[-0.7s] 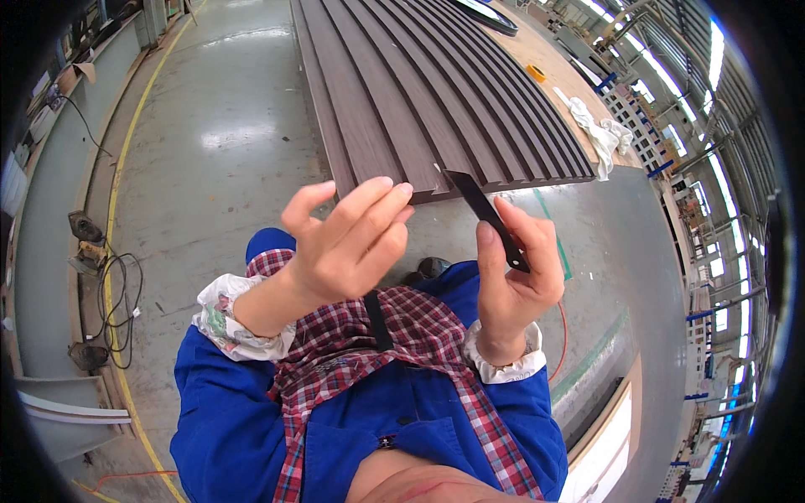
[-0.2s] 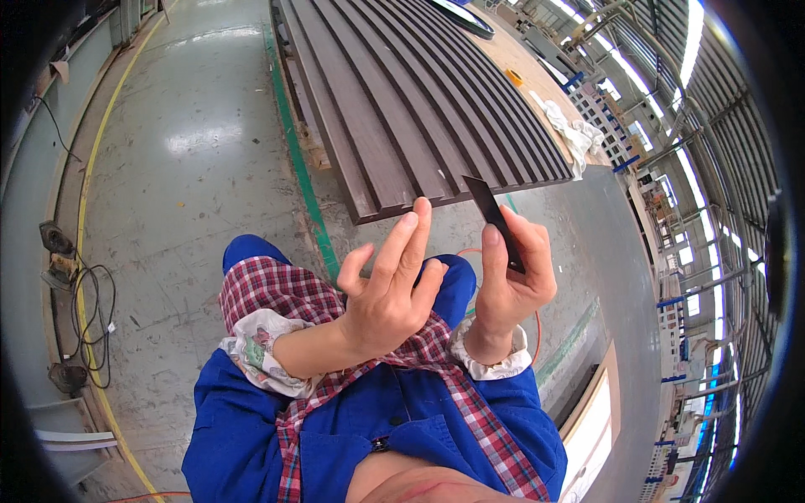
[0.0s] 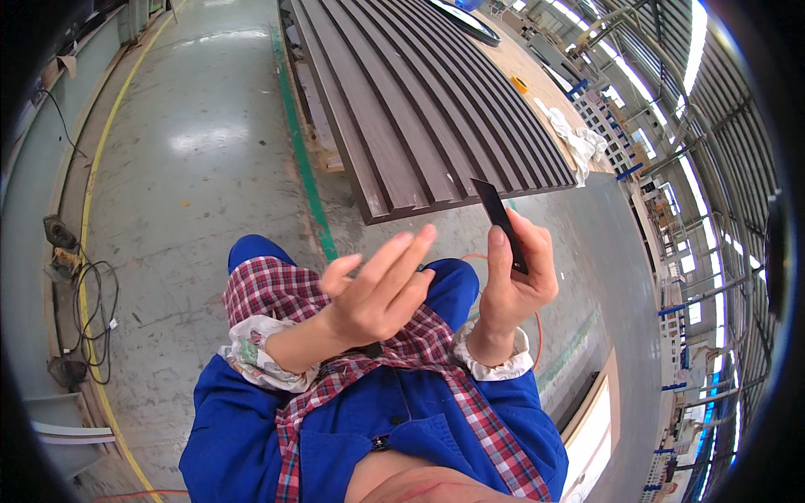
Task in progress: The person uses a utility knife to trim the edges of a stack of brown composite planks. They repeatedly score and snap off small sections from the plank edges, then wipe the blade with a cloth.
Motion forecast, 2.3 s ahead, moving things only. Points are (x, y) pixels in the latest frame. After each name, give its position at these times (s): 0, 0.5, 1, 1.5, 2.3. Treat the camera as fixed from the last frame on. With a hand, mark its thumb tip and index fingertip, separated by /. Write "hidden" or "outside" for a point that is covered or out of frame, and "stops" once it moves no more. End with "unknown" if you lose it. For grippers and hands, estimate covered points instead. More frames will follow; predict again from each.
black utility knife: (501, 221) (489, 221) (501, 240) (512, 241) (517, 218)
left hand: (422, 269)/(406, 278) (396, 244)/(372, 263) (381, 229)/(368, 229) (380, 230)/(336, 201) (480, 137)/(480, 125)
right hand: (489, 232)/(506, 212) (481, 230)/(498, 212) (490, 247)/(508, 232) (502, 248)/(519, 235) (515, 228)/(527, 209)

